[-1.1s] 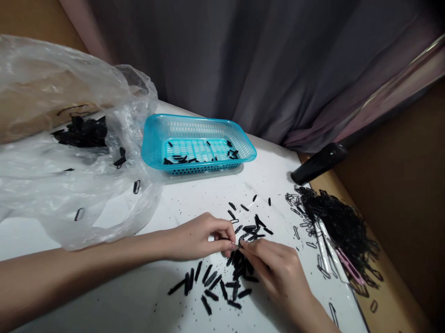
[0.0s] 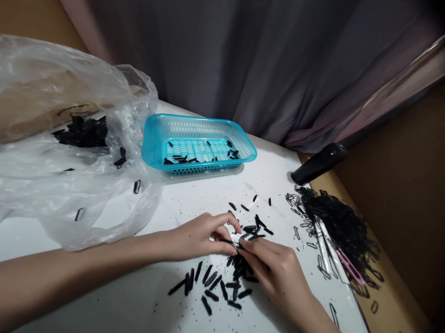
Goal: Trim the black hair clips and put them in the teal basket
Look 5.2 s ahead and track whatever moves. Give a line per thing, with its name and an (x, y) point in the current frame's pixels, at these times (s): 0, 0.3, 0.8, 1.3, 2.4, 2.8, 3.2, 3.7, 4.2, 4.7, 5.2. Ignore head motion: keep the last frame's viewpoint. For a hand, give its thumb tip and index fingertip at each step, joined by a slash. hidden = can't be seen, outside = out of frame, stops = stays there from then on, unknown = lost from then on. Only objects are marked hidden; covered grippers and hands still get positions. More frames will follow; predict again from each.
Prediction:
black hair clip: (230, 242) (229, 241) (238, 237) (237, 236) (236, 230) (235, 233) (234, 232) (230, 243) stops
left hand: (236, 253)/(238, 236) (237, 252)/(240, 237) (237, 238)/(239, 250) (237, 236)/(229, 255) (236, 233)/(241, 230) (237, 244)/(240, 235) (237, 246)/(239, 236) (236, 264)/(236, 246) (236, 257)/(235, 245) stops
right hand: (247, 252)/(239, 252) (250, 251)/(241, 257) (253, 248)/(243, 247) (251, 252)/(241, 243) (252, 247)/(244, 240) (250, 250)/(242, 244) (249, 250)/(241, 244) (247, 251)/(238, 251) stops

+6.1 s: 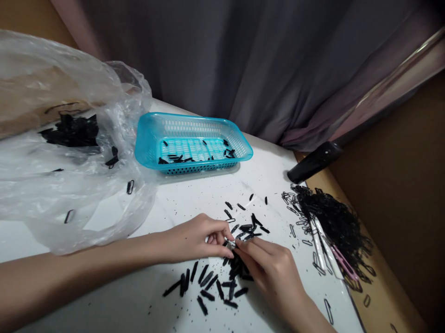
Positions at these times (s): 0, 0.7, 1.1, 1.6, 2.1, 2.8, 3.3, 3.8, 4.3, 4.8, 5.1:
small black craft knife: (243, 247) (243, 247) (247, 242) (250, 244) (250, 244) (255, 249) (252, 248) (250, 249) (252, 248) (250, 247) (247, 246)
left hand: (233, 258)/(233, 246) (233, 255)/(235, 240) (232, 253)/(238, 240) (232, 249)/(237, 234) (231, 248)/(237, 234) (233, 249)/(230, 245) (234, 245)/(225, 240) (234, 245)/(224, 240) (232, 240)/(231, 239) (232, 248)/(230, 245) (231, 247)/(229, 244)
right hand: (244, 249)/(234, 252) (243, 250)/(235, 253) (247, 246)/(238, 242) (248, 245)/(240, 240) (247, 245)/(239, 241) (245, 246)/(237, 239) (241, 249)/(236, 243) (240, 249)/(234, 249) (244, 248)/(237, 245) (243, 249)/(237, 244) (246, 248)/(239, 251)

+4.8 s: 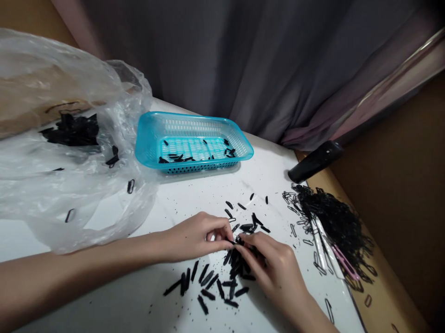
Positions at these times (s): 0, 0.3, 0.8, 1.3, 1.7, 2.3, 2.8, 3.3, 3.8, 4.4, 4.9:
right hand: (244, 249)/(238, 243) (247, 247)/(239, 251) (244, 251)/(235, 253) (243, 249)/(234, 251) (246, 250)/(236, 253) (245, 248)/(237, 251) (243, 248)/(236, 248) (244, 248)/(237, 248) (243, 249)/(236, 251) stops

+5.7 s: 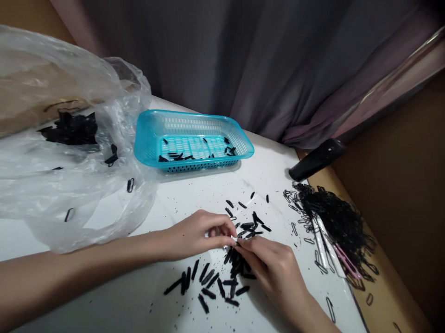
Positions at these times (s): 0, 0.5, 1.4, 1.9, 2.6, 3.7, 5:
right hand: (244, 249)/(240, 258) (247, 247)/(241, 257) (244, 248)/(238, 252) (242, 249)/(237, 250) (243, 250)/(237, 249) (247, 247)/(241, 256) (244, 249)/(236, 258)

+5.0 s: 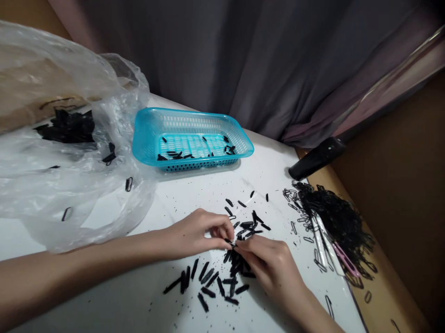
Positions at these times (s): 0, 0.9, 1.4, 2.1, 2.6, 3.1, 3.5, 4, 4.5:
black hair clip: (231, 243) (232, 243) (232, 240) (229, 224) (230, 229) hidden hidden hidden hidden
black hair clip: (229, 203) (229, 203) (229, 203) (229, 203) (229, 203) (229, 203) (229, 203) (235, 210) (233, 214)
small black craft knife: (244, 248) (251, 248) (256, 245) (254, 236) (253, 237) (250, 237) (249, 237) (258, 232) (260, 233)
left hand: (230, 247)/(232, 242) (232, 248)/(230, 241) (232, 246)/(222, 242) (230, 223)/(219, 226) (229, 225)/(222, 236) (213, 167)/(216, 157) (227, 203)/(232, 205) (230, 210)/(232, 207) (230, 217)/(236, 214)
right hand: (244, 248)/(235, 257) (245, 252)/(239, 254) (250, 245)/(246, 245) (247, 235)/(241, 234) (242, 234)/(238, 236) (242, 235)/(237, 237) (242, 235)/(237, 237) (247, 231)/(242, 229) (250, 231)/(246, 228)

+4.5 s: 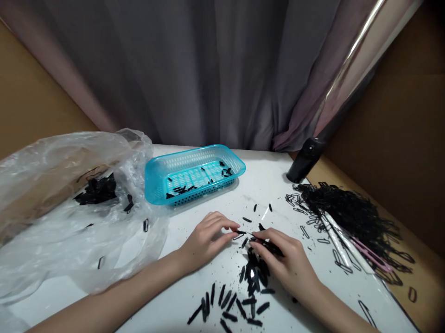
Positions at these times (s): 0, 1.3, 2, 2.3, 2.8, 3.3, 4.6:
black hair clip: (237, 231) (244, 238) (239, 244) (239, 243) (239, 235) (240, 234) (243, 241)
small black craft knife: (266, 243) (266, 247) (259, 251) (257, 250) (257, 243) stops
left hand: (235, 235)/(239, 230) (242, 241)/(242, 233) (246, 247)/(238, 254) (246, 248)/(237, 254) (246, 240)/(244, 243) (248, 239)/(243, 244) (242, 243)/(237, 256)
right hand: (255, 244)/(252, 242) (259, 245)/(254, 251) (258, 250)/(250, 256) (258, 249)/(249, 258) (256, 244)/(246, 251) (256, 241)/(247, 250) (258, 243)/(249, 248)

